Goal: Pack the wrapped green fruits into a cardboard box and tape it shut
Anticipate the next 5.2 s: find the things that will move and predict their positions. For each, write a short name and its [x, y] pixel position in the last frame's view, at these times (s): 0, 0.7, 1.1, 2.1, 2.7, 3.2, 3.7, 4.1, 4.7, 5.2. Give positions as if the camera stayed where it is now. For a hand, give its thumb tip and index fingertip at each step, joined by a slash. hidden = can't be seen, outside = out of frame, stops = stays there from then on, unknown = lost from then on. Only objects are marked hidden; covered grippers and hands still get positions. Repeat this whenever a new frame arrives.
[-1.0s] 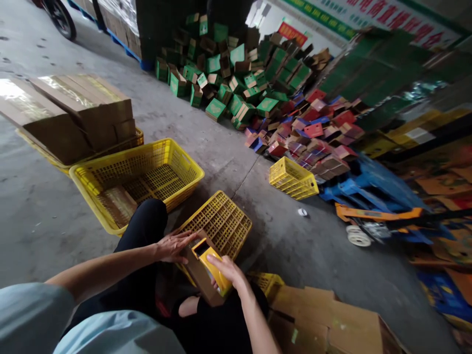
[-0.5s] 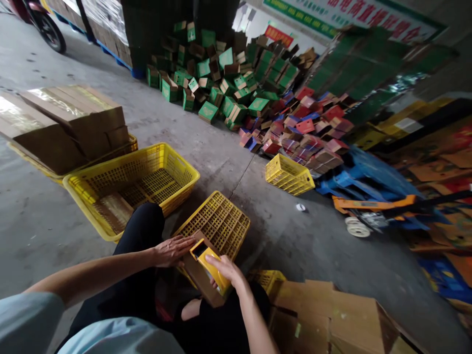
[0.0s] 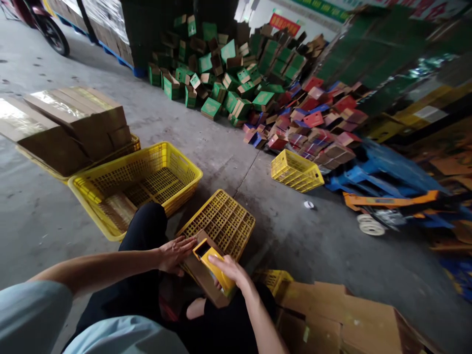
yellow tape dispenser: [214, 266] [218, 273] [221, 276] hidden [226, 284] [226, 285] [228, 289] [222, 286] [218, 279] [223, 288]
small brown cardboard box: [205, 269] [208, 270] [207, 269] [201, 263] [204, 261] [204, 260] [203, 260] [200, 257] [196, 250] [197, 251]
left hand: [182, 276]/[197, 247] [189, 273]/[204, 247] [186, 277]/[202, 246] [192, 267]/[206, 244] [190, 273]/[206, 245] [190, 292]/[211, 257] [190, 290]/[209, 256] [185, 273]/[204, 251] [189, 275]/[205, 248] [189, 281]/[206, 248]
right hand: [211, 256]/[212, 272] [216, 263]/[216, 277] [218, 267]/[220, 283] unknown

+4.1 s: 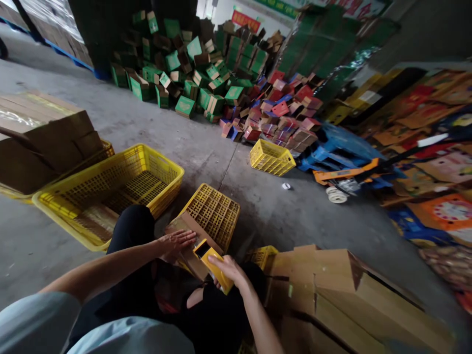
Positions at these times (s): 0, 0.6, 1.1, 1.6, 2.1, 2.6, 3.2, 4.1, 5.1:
yellow tape dispenser: [214, 265] [209, 259] [214, 264] [215, 263] [220, 270] [220, 269] [224, 276] [231, 283] [253, 305]
left hand: [179, 264]/[195, 240] [183, 264]/[195, 237] [184, 269]/[196, 237] [190, 276]/[205, 242] [194, 280]/[206, 247] [194, 290]/[207, 249] [199, 285]/[208, 254] [200, 297]/[211, 260] [199, 293]/[210, 263]
right hand: [209, 255]/[211, 270] [206, 248]/[208, 261] [212, 256]/[214, 271] [212, 258]/[214, 272] [215, 262]/[218, 276] [216, 263]/[217, 279] [217, 269]/[219, 282] [221, 277]/[222, 290] [234, 296]/[239, 314]

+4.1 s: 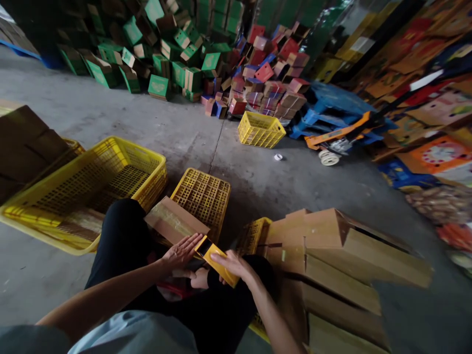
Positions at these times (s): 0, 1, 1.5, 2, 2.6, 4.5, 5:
yellow tape dispenser: [218, 261] [233, 275] [227, 267] [221, 262] [214, 257] [214, 211] [214, 211]
small brown cardboard box: [176, 227] [174, 228] [174, 228] [176, 229] [174, 228] [196, 239] [190, 234]
left hand: [197, 276]/[204, 241] [196, 273]/[203, 244] [195, 280]/[204, 245] [197, 280]/[205, 246] [196, 274]/[205, 245] [174, 238]/[168, 216] [178, 236]/[168, 213]
right hand: [214, 255]/[216, 266] [227, 270]/[233, 285] [217, 262]/[223, 271] unknown

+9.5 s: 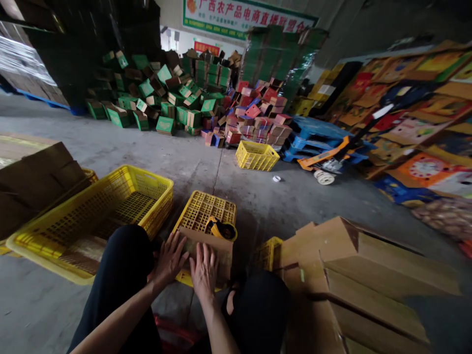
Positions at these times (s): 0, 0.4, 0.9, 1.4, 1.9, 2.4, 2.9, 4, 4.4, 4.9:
left hand: [185, 253]/[185, 238] [186, 256]/[194, 242] [186, 256]/[191, 245] [188, 258]/[191, 247] [196, 263]/[201, 247] [185, 254]/[187, 242] [195, 272]/[200, 255] [193, 275]/[192, 251] [194, 270]/[196, 251] [196, 268]/[194, 243]
right hand: [193, 257]/[198, 243] [194, 257]/[195, 242] [196, 260]/[203, 246] [215, 260]/[219, 249] [195, 264]/[197, 247] [207, 261]/[214, 249] [196, 272]/[197, 256] [202, 272]/[210, 255] [204, 261]/[204, 247] [201, 264]/[207, 248]

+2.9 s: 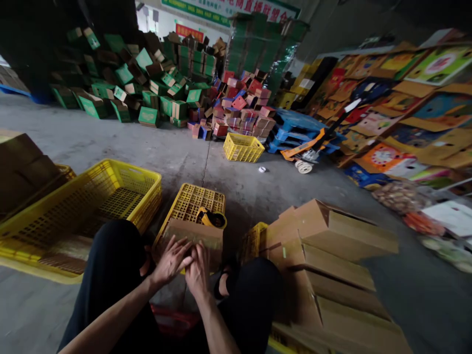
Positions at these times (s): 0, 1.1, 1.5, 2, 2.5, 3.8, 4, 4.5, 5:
left hand: [189, 258]/[193, 242] [187, 261]/[185, 239] [188, 256]/[189, 239] [190, 254]/[187, 232] [187, 242]/[183, 227] [185, 256]/[189, 244] [185, 255]/[189, 245] [188, 264]/[189, 251] [180, 253]/[183, 242]
right hand: [190, 258]/[190, 244] [196, 258]/[203, 242] [197, 248]/[197, 235] [194, 251]/[199, 236] [203, 242]/[209, 232] [191, 254]/[188, 238] [197, 245]/[196, 233] [163, 242]/[162, 231] [168, 241]/[168, 229]

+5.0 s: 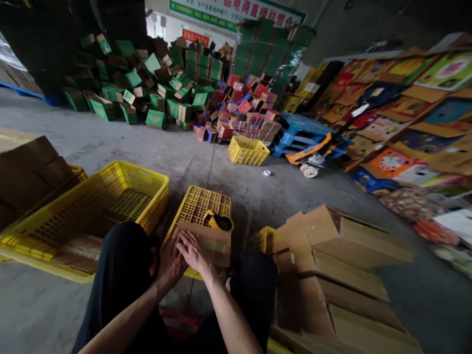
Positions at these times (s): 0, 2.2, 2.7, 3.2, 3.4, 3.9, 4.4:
small brown cardboard box: [202, 246] [203, 251] [208, 247] [207, 251] [213, 247] [211, 251] [212, 252]
left hand: [190, 257]/[192, 245] [184, 249]/[180, 235] [189, 255]/[190, 241] unknown

